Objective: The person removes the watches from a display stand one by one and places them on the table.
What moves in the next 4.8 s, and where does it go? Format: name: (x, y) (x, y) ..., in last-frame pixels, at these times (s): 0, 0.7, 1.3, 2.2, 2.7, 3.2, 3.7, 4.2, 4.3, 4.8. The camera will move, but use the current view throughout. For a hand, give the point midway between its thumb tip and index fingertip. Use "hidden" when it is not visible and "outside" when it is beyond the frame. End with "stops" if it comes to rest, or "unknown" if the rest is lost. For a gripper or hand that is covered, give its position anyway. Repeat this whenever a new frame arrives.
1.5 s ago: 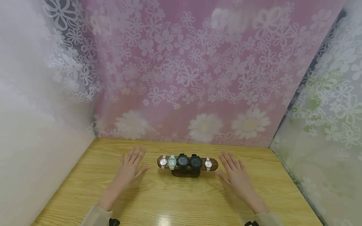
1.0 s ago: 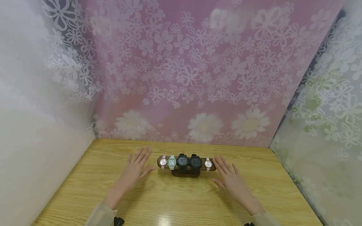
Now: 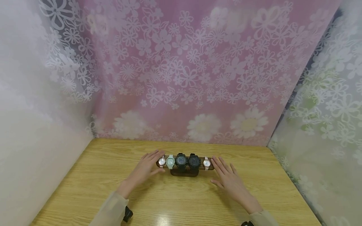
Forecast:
rose-gold watch with white face: (162, 161) (162, 162) (154, 161) (136, 161) (116, 161) (107, 162) (98, 166) stops
left hand: (169, 161) (169, 161) (162, 161) (145, 160) (123, 161) (114, 162) (104, 166) stops

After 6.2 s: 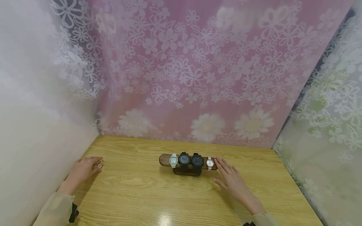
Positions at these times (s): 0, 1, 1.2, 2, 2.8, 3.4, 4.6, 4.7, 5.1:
mint green digital watch: (174, 160) (174, 160) (174, 160) (174, 160) (174, 160) (174, 160) (170, 161) (169, 161) (163, 160)
left hand: (107, 164) (118, 153) (125, 153) (153, 153) (176, 156) (181, 159) (176, 159) (176, 159) (169, 159)

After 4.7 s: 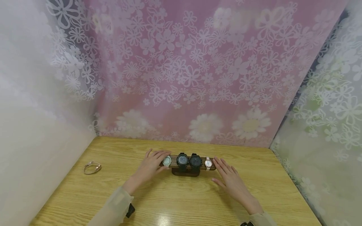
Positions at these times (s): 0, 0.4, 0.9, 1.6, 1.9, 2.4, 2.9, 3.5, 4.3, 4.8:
mint green digital watch: (167, 161) (161, 160) (154, 161) (149, 162) (144, 164) (127, 164) (119, 168) (121, 169) (122, 168) (118, 167)
left hand: (174, 160) (168, 159) (160, 159) (155, 162) (149, 163) (133, 163) (124, 168) (127, 168) stops

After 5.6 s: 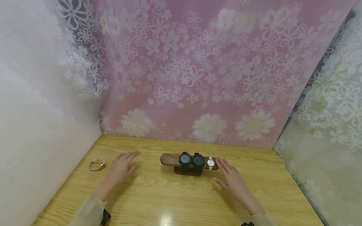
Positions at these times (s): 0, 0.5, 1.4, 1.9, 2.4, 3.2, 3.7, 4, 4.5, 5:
black digital sports watch: (185, 159) (185, 159) (185, 159) (185, 159) (185, 159) (178, 158) (172, 158) (169, 157) (160, 157) (153, 156)
left hand: (144, 158) (153, 158) (184, 156) (192, 159) (193, 160) (185, 159) (179, 158) (176, 159) (165, 157) (159, 156)

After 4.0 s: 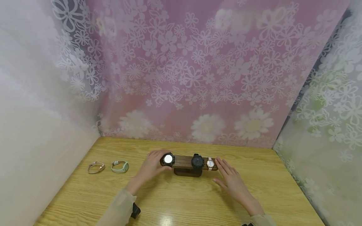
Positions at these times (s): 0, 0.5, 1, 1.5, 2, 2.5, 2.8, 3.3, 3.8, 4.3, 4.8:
black digital sports watch: (168, 159) (158, 158) (152, 157) (149, 158) (148, 164) (150, 166) (150, 167) (146, 165) stops
left hand: (175, 160) (165, 159) (158, 158) (155, 158) (154, 164) (155, 166) (157, 165) (158, 164) (160, 159) (169, 160) (179, 164)

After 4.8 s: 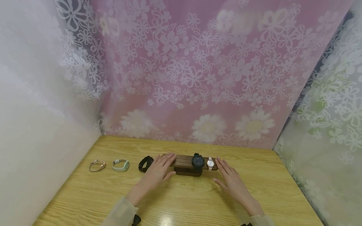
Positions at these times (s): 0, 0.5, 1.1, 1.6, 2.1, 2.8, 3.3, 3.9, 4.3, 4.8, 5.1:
white-faced watch with pale pink strap: (210, 163) (210, 163) (210, 163) (210, 163) (210, 163) (211, 164) (216, 164) (224, 166) (228, 166) (239, 169) (242, 169)
right hand: (218, 169) (218, 169) (218, 168) (218, 162) (211, 162) (211, 163) (216, 163) (224, 164) (227, 165) (239, 168) (243, 169)

